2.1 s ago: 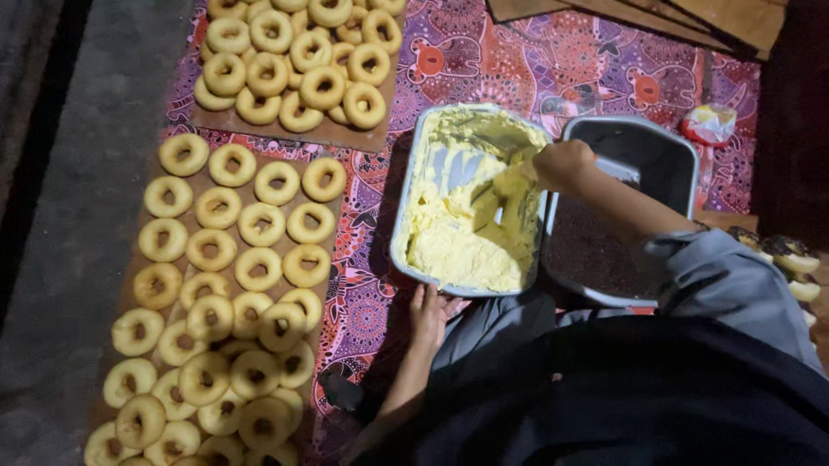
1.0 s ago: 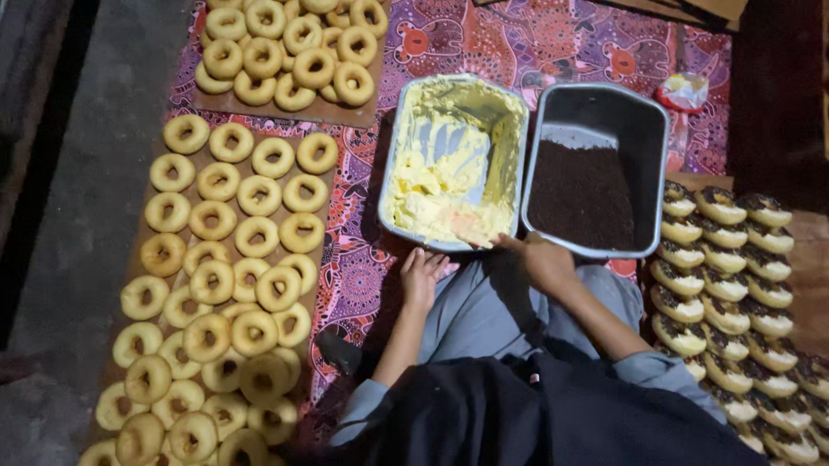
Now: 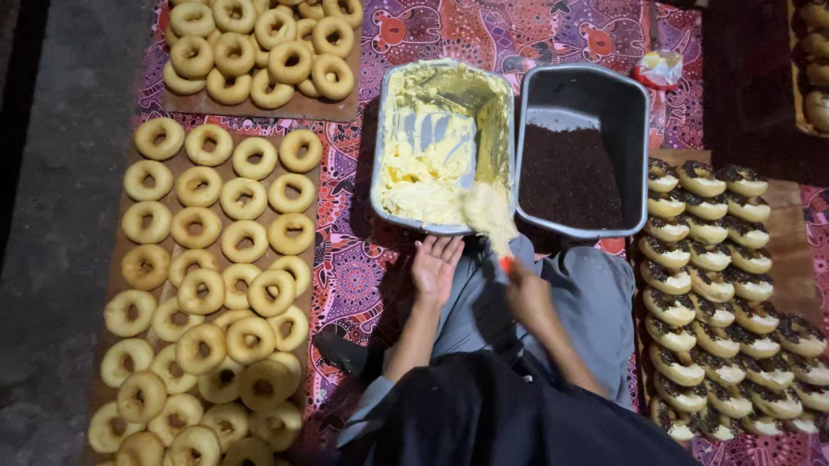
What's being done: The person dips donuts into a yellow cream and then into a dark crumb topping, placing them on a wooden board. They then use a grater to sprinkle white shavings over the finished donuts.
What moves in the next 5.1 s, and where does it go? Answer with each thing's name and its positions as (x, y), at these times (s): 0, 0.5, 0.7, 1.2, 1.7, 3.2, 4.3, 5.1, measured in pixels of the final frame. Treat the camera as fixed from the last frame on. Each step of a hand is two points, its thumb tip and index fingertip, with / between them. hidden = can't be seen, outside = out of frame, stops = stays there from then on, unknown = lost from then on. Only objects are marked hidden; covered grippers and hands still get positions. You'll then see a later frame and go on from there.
orange-handled spatula: (499, 241) (505, 231) (446, 241) (409, 217) (362, 186) stops
ring donut: (290, 276) (290, 276) (290, 276) (290, 276) (303, 275) (440, 218) (541, 203) (768, 323)
ring donut: (271, 293) (271, 293) (271, 293) (267, 293) (285, 287) (411, 275) (478, 255) (468, 261)
left hand: (415, 243)/(436, 234) (414, 250)/(439, 242) (419, 249)/(446, 241) (280, 287)/(268, 286) (303, 270)/(254, 286) (379, 275)/(395, 262) (449, 251)/(473, 240) (449, 254)/(465, 244)
right hand: (513, 273)/(511, 257) (533, 266)/(513, 239) (475, 270)/(460, 242) (357, 177)/(353, 148) (494, 259)/(499, 242) (436, 248)/(430, 233) (540, 214)/(540, 191) (793, 349)/(804, 337)

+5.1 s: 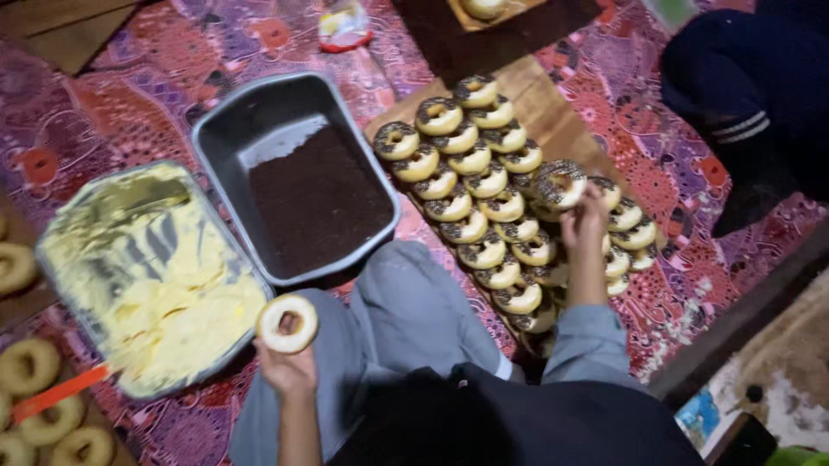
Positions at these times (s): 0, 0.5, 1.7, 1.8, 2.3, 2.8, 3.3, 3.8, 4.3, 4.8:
ring donut: (560, 184) (579, 180) (565, 187) stops
ring donut: (288, 324) (308, 321) (531, 177) (580, 162) (543, 167) stops
ring donut: outside outside outside outside outside outside outside outside (197, 427) (157, 393)
ring donut: outside outside outside outside outside outside outside outside outside (196, 420)
left hand: (255, 342)/(273, 312) (273, 334)/(299, 306) (272, 334)/(290, 316) (274, 339)/(292, 320) outside outside outside (182, 440)/(187, 416) (197, 416)/(210, 383) (213, 399)/(217, 371)
right hand: (582, 198)/(583, 183) (578, 176)/(578, 171) (559, 174)/(551, 164) (602, 163)/(597, 162) (594, 149)/(597, 142) (493, 171)/(484, 154) (398, 218)/(399, 206) (226, 422)/(205, 394) (214, 398)/(192, 394) (224, 389)/(200, 379)

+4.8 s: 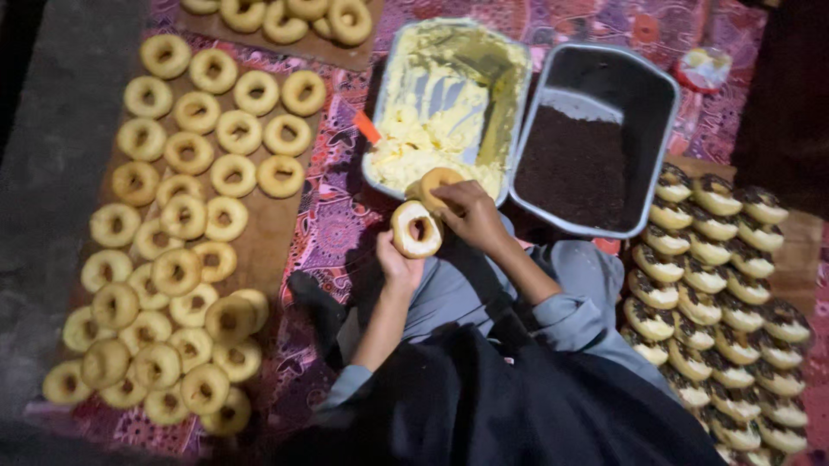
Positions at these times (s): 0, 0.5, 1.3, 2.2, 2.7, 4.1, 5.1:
ring donut: (442, 189) (503, 188) (597, 206) (779, 295) stops
ring donut: (416, 229) (464, 224) (482, 245) (524, 253) (562, 172) (781, 269) (781, 269)
ring donut: (250, 308) (250, 308) (250, 308) (250, 308) (250, 308) (250, 308) (366, 256)
ring donut: (231, 320) (231, 320) (231, 320) (231, 320) (231, 320) (231, 320) (398, 260)
left hand: (388, 225)/(405, 211) (435, 226)/(453, 206) (439, 243)/(458, 237) (489, 252)/(505, 255) (458, 231)/(474, 228) (248, 334)/(258, 329) (379, 263)/(358, 250)
right hand: (434, 228)/(431, 207) (477, 230)/(479, 203) (614, 215)/(602, 196) (721, 281)/(723, 275) (553, 181)/(557, 167) (820, 288)/outside (403, 253)/(408, 229)

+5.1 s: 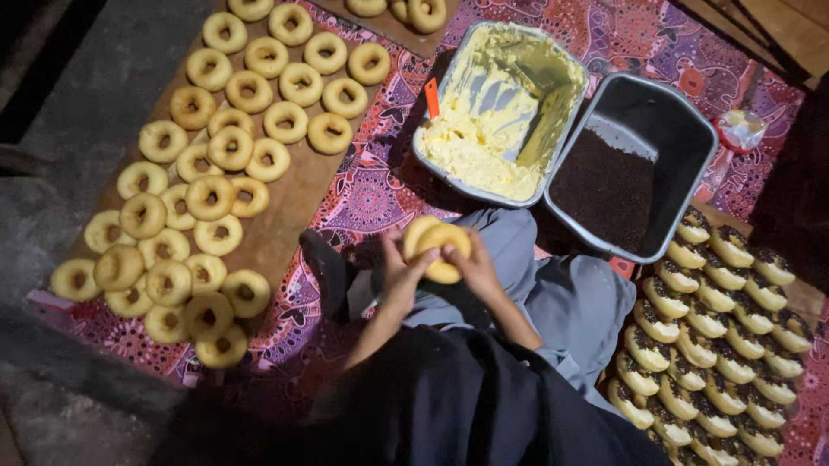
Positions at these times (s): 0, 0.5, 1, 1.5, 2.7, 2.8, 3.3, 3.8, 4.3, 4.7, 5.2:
ring donut: (422, 239) (431, 230) (479, 185) (525, 217) (772, 338) (804, 342) (809, 317) (739, 344) stops
ring donut: (443, 252) (478, 167) (440, 224) (475, 224) (460, 249) (462, 249) (483, 258) (553, 242) (571, 216) (716, 309) (776, 300)
left hand: (425, 251)/(405, 235) (404, 216)/(424, 213) (412, 217)/(433, 208) (453, 205)/(483, 202) (455, 225)/(478, 233) (460, 225)/(480, 237) (484, 237)/(508, 245) (521, 234)/(541, 250) (515, 226)/(534, 242) (504, 215)/(529, 234) (508, 212)/(534, 234)
right hand: (448, 246)/(455, 225) (476, 183)/(473, 165) (478, 200)/(476, 181) (518, 240)/(515, 219) (812, 366)/(801, 350) outside outside (585, 238)/(574, 221) (580, 225)/(585, 210) (765, 332)/(751, 321) (822, 309)/outside

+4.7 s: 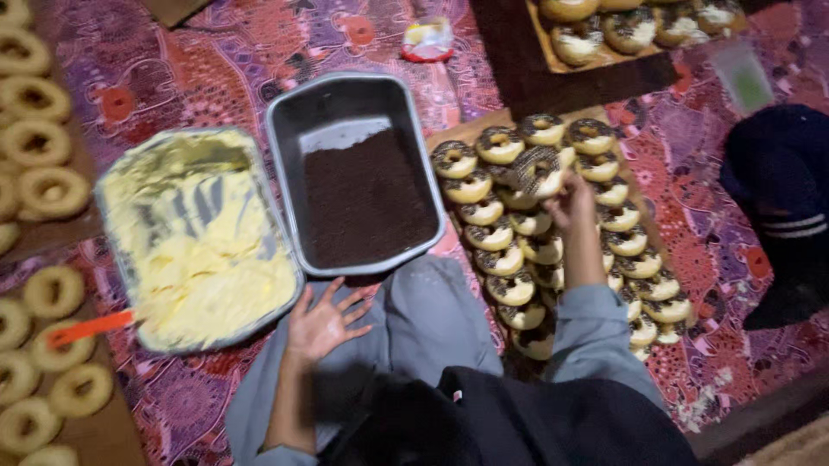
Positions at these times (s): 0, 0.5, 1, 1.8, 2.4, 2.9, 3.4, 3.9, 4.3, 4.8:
ring donut: (538, 172) (576, 111) (560, 174) stops
wooden board of topped donuts: (557, 239) (557, 239) (557, 239) (569, 249) (560, 283) (561, 275) (587, 287) stops
left hand: (308, 287)/(342, 282) (309, 283)/(344, 279) (305, 281)/(345, 279) (294, 283)/(334, 283) (290, 277)/(324, 275) (276, 274)/(302, 274) (318, 267)/(334, 267) (404, 303)/(398, 299) (399, 311)/(393, 308) (459, 381)/(461, 378)
right hand: (571, 170)/(557, 170) (596, 107)/(598, 98) (460, 133)/(469, 132) (432, 180)/(441, 179) (405, 219)/(410, 222) (402, 240)/(406, 237) (414, 385)/(418, 358) outside outside outside

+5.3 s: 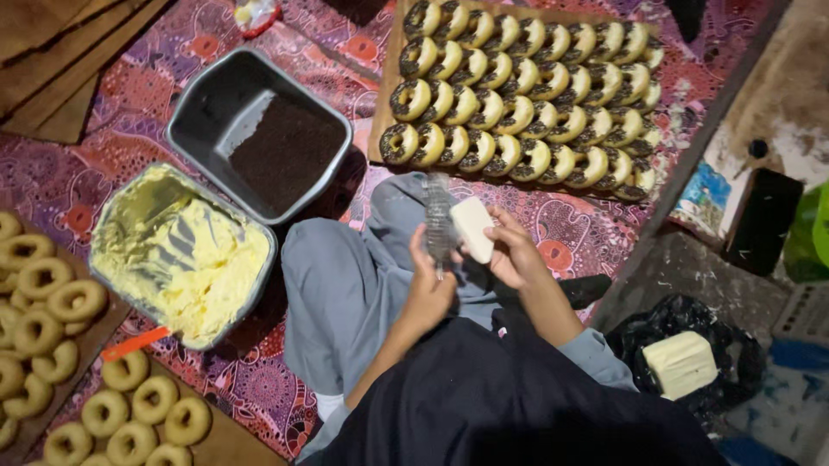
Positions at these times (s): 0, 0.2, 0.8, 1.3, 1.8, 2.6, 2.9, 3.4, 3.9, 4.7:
metal hand grater: (438, 223) (351, 219) (374, 209) (411, 205) (458, 169) (468, 167) (495, 209) (489, 168) (517, 211) (526, 210)
white cheese block: (473, 229) (488, 220) (499, 226) (485, 211) (460, 145) (463, 146) (468, 142) (484, 146) (491, 141) (506, 149)
left hand: (450, 274)/(424, 224) (385, 263)/(379, 236) (380, 233)/(381, 237) (410, 223)/(416, 230) (468, 181)/(476, 195) (478, 178)/(480, 188) (497, 223)/(502, 235) (500, 185)/(503, 193) (520, 228)/(524, 239) (524, 225)/(531, 243)
right hand: (489, 229)/(484, 211) (497, 223)/(491, 197) (501, 230)/(511, 203) (485, 204)/(485, 193) (458, 139)/(462, 121) (456, 134)/(458, 128) (463, 138)/(465, 123) (479, 143)/(481, 130) (485, 137)/(490, 124) (506, 138)/(508, 130)

